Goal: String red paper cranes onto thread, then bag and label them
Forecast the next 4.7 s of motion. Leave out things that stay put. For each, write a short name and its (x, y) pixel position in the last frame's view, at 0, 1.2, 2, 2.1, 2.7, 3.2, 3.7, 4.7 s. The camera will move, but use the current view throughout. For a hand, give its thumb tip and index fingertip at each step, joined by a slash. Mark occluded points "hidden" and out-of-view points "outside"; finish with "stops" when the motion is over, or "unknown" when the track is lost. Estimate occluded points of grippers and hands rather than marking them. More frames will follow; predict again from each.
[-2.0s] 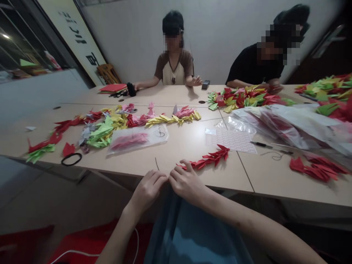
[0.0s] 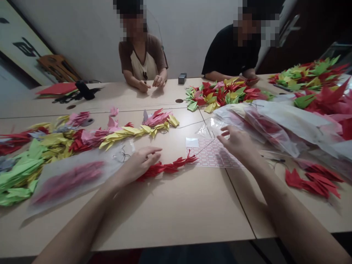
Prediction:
string of red paper cranes: (167, 167) (176, 160) (174, 158) (174, 162) (179, 166) (183, 165) (182, 171) (183, 168)
left hand: (160, 153)/(162, 151) (154, 165)/(157, 158) (155, 159)/(159, 156) (158, 163)/(160, 162) (166, 171)/(166, 161) (168, 169)/(169, 166) (168, 176)/(170, 167) (168, 175)/(167, 170)
right hand: (219, 136)/(218, 133) (196, 160)/(191, 149) (184, 166)/(180, 151) (177, 171)/(172, 156) (176, 167)/(174, 163) (176, 180)/(176, 158) (179, 172)/(179, 171) (182, 175)/(179, 161)

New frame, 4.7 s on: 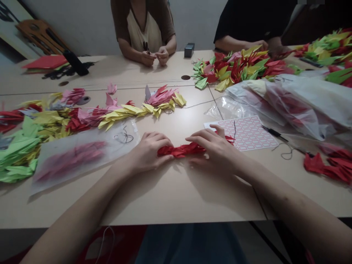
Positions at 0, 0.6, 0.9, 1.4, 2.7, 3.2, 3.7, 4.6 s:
left hand: (173, 156)/(172, 151) (171, 155)/(169, 150) (166, 154)/(165, 148) (185, 151)/(182, 150) (190, 158)/(186, 141) (188, 154)/(185, 151) (198, 158)/(194, 148) (199, 152)/(192, 147)
right hand: (189, 157)/(186, 142) (190, 151)/(190, 155) (191, 150)/(192, 154) (196, 150)/(196, 149) (200, 154)/(197, 142) (200, 151)/(198, 150) (206, 151)/(206, 150) (206, 156)/(201, 146)

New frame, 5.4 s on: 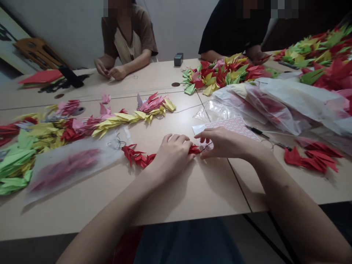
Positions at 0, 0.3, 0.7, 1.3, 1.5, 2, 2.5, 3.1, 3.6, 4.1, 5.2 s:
string of red paper cranes: (153, 158) (155, 157) (152, 157) (185, 130) (231, 113) (186, 85) (141, 70) (145, 66) (138, 95) (126, 98) (163, 94)
left hand: (194, 153)/(191, 147) (193, 158)/(189, 145) (189, 153)/(186, 150) (208, 130)/(193, 122) unknown
right hand: (202, 155)/(194, 140) (196, 157)/(194, 148) (201, 147)/(199, 152) (225, 34)/(228, 57) unknown

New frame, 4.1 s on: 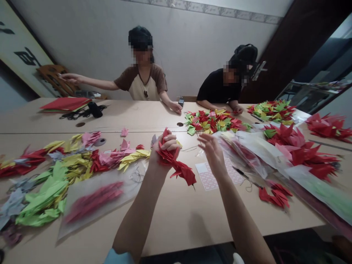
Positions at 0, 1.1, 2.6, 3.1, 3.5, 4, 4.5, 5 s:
string of red paper cranes: (174, 160) (191, 157) (173, 143) (169, 142) (166, 139) (165, 138) (167, 138) (168, 158)
left hand: (166, 133)/(167, 131) (191, 155)/(178, 143) (181, 147)/(166, 129) (182, 144)/(167, 128) (175, 136)/(161, 127) (169, 135)/(159, 126) (174, 139)/(167, 130) (170, 156)/(168, 156)
right hand: (204, 142)/(201, 135) (200, 163)/(197, 163) (189, 155)/(186, 151) (178, 150)/(180, 148) (178, 144)/(173, 143) (177, 143)/(179, 136) (180, 142)/(182, 135) (182, 158)/(180, 157)

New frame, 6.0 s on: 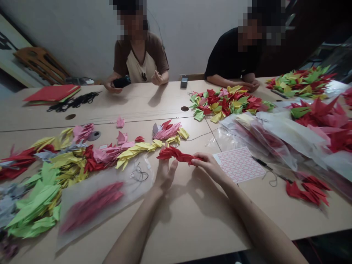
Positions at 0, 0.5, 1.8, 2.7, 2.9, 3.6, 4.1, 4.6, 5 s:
string of red paper cranes: (178, 155) (190, 159) (186, 160) (182, 160) (182, 161) (186, 160) (185, 161) (185, 163) (188, 163)
right hand: (191, 160)/(190, 163) (202, 161)/(203, 160) (185, 160)/(185, 164) (181, 165)/(180, 154) (183, 162)/(180, 157) (190, 160)/(187, 157) (190, 161)/(186, 158) (187, 165)/(183, 163) (194, 165)/(192, 161)

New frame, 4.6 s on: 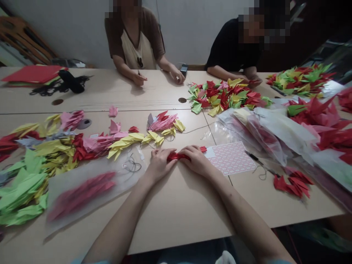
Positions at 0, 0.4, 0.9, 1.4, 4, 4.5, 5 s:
right hand: (180, 158)/(176, 156) (188, 158)/(185, 154) (185, 157)/(183, 155) (183, 158)/(183, 157) unknown

